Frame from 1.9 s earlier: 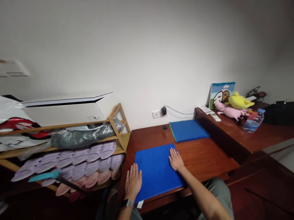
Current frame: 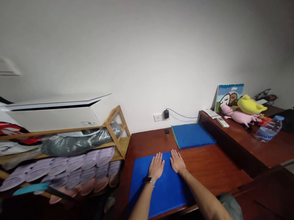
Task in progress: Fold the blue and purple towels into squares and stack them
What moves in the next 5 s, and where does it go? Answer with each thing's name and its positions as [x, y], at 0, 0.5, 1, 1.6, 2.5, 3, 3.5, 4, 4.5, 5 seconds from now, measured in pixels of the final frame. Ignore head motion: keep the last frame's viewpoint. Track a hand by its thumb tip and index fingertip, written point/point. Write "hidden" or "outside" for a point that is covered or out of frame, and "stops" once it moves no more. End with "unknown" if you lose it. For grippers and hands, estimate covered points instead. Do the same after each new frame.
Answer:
left hand: [163, 159]/[162, 153] [140, 163]/[139, 155] [162, 176]/[161, 166] [139, 185]/[137, 173] [138, 195]/[137, 183] [166, 184]/[166, 171] [145, 183]/[143, 173] [142, 184]/[140, 174] [159, 169]/[158, 161] [141, 174]/[139, 166]
right hand: [171, 157]/[171, 150] [171, 159]/[172, 152] [172, 167]/[173, 158] [175, 178]/[176, 167] [175, 180]/[176, 169] [175, 182]/[176, 171] [176, 183]/[176, 171] [172, 166]/[173, 158] [173, 167]/[174, 158] [170, 158]/[171, 151]

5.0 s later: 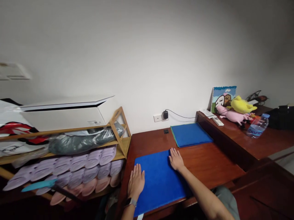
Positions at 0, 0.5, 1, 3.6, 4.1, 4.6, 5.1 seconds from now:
folded blue towel with white tag: [158, 180] [158, 180] [158, 180] [158, 180] [166, 175] [193, 184] [197, 141]
left hand: [142, 172]/[140, 165] [167, 159]/[166, 152] [140, 164]/[139, 158] unknown
right hand: [170, 156]/[171, 150] [170, 156]/[170, 149] [169, 155]/[170, 149] [189, 197]/[183, 195] [206, 171]/[199, 166] [234, 159]/[229, 156] [221, 121]/[219, 121]

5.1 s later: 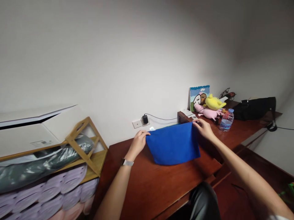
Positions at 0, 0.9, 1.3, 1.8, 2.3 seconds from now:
folded blue towel with white tag: [174, 144] [173, 137] [171, 138] [168, 167] [171, 172]
stack of folded blue and green towels: [173, 136] [173, 136] [170, 137] [165, 166] [168, 175]
left hand: [145, 134]/[150, 134] [164, 150]/[165, 146] [161, 153]/[166, 151] unknown
right hand: [194, 121]/[193, 122] [189, 140]/[189, 139] [184, 139]/[187, 138] [189, 166]/[195, 163] [197, 176]/[200, 174]

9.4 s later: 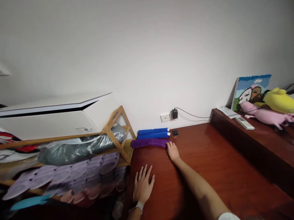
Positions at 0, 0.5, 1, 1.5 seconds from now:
purple towel: [150, 143] [171, 176] [177, 186] [180, 194]
left hand: [152, 176]/[152, 166] [152, 173]/[151, 165] [176, 204]/[175, 196] [180, 210]/[176, 200]
right hand: [169, 148]/[166, 143] [183, 201]/[179, 197] [175, 209]/[179, 213] [183, 209]/[184, 218]

